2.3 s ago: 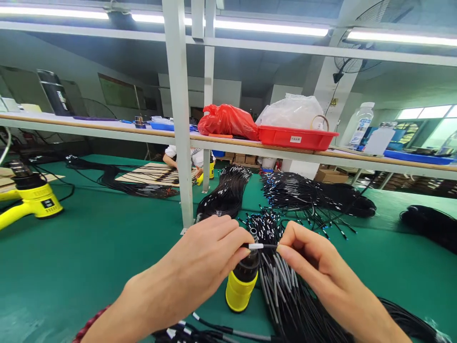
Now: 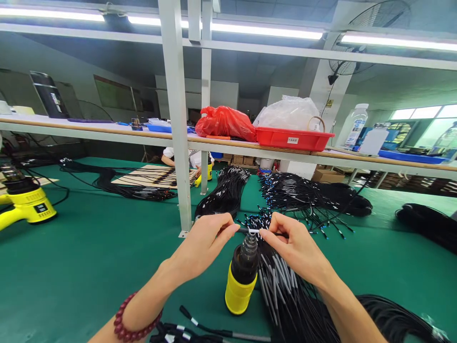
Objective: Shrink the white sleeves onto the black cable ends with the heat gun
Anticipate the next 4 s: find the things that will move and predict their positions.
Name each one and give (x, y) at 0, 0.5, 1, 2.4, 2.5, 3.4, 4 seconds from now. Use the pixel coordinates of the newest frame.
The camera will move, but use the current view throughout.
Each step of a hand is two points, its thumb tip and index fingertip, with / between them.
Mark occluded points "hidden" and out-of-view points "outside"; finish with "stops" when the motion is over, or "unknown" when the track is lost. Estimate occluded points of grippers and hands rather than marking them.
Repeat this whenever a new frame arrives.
left hand: (239, 224)/(229, 240) (242, 224)/(233, 236) (241, 225)/(235, 233) (240, 225)/(236, 233) (239, 225)/(238, 229) (238, 219)/(229, 239) (237, 220)/(231, 235)
right hand: (261, 230)/(276, 240) (262, 229)/(277, 238) (263, 229)/(267, 241) (263, 230)/(266, 239) (263, 231)/(265, 238) (264, 234)/(266, 251) (263, 232)/(266, 247)

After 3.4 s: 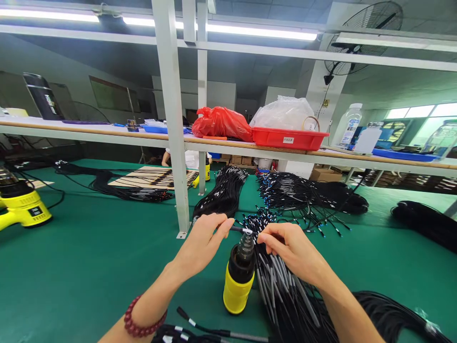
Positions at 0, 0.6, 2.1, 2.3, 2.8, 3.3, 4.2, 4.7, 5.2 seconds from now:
black cable with white sleeve: (192, 322) (192, 322) (203, 332) (202, 330) (194, 321) (203, 276) (249, 230) (248, 227) (251, 227)
left hand: (233, 219)/(225, 239) (233, 220)/(227, 235) outside/(200, 334) outside/(197, 340) (184, 322)/(187, 320) (205, 277)/(201, 286) (237, 232)/(224, 247) (237, 220)/(227, 243) (240, 223)/(233, 238)
right hand: (260, 233)/(262, 250) (259, 231)/(262, 246) (286, 260)/(284, 256) (286, 259)/(283, 256) (287, 253)/(283, 252) (273, 284)/(261, 267) (258, 230)/(266, 244) (256, 229)/(265, 239) (258, 229)/(266, 239)

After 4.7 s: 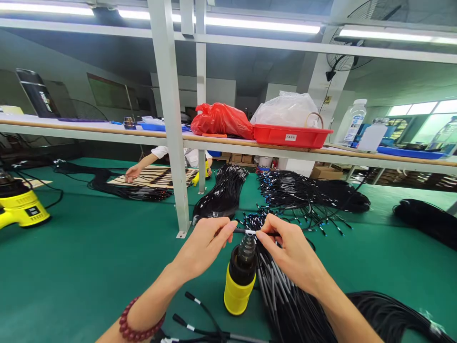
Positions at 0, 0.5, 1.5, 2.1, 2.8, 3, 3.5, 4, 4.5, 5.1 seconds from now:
left hand: (237, 222)/(228, 246) (241, 225)/(233, 241) (240, 222)/(232, 244) (240, 227)/(235, 232) (238, 225)/(235, 238) (238, 223)/(231, 241) (238, 224)/(232, 237) (238, 227)/(235, 235) (238, 228)/(234, 235) (236, 225)/(232, 232)

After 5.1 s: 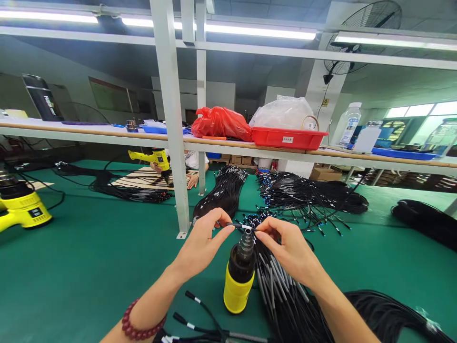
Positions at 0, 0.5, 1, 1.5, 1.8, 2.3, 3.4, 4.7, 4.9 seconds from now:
black cable with white sleeve: (197, 300) (197, 300) (197, 300) (200, 302) (185, 293) (228, 261) (247, 229) stops
left hand: (234, 223)/(231, 230) (234, 221)/(228, 235) (212, 251)/(214, 250) (199, 308)/(201, 307) (189, 293)/(183, 299) (233, 257)/(226, 269) (236, 222)/(229, 243) (238, 226)/(233, 235) (237, 221)/(230, 243)
right hand: (257, 230)/(257, 239) (257, 232)/(260, 247) (285, 233)/(285, 235) (288, 250)/(286, 249) (289, 243)/(286, 243) (255, 272)/(249, 274) (256, 228)/(269, 238) (259, 228)/(260, 241) (259, 229)/(260, 241)

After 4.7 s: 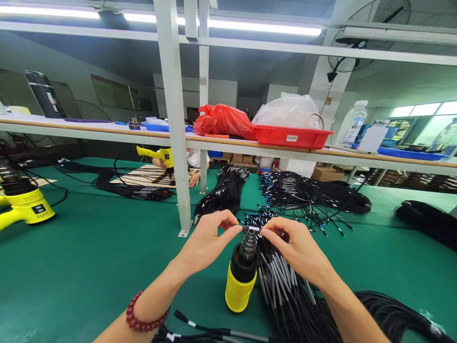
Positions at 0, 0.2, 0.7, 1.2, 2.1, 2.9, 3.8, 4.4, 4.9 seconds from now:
left hand: (241, 225)/(237, 235) (241, 220)/(233, 242) (242, 223)/(237, 230) (241, 220)/(232, 242) (239, 219)/(231, 237) (240, 223)/(236, 228) (239, 219)/(226, 246) (241, 222)/(235, 233) (240, 220)/(229, 241)

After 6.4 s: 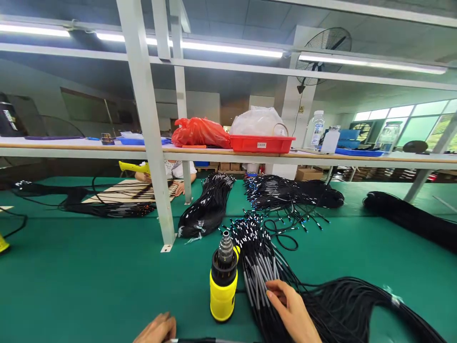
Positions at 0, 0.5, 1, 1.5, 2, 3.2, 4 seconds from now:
black cable with white sleeve: hidden hidden (220, 274) (227, 244) (226, 233) stops
right hand: (269, 290)/(266, 286) (256, 293)/(248, 292) (230, 274)/(234, 285) (233, 240)/(243, 252) (232, 231)/(242, 240) (236, 231)/(235, 241) (235, 231)/(234, 239)

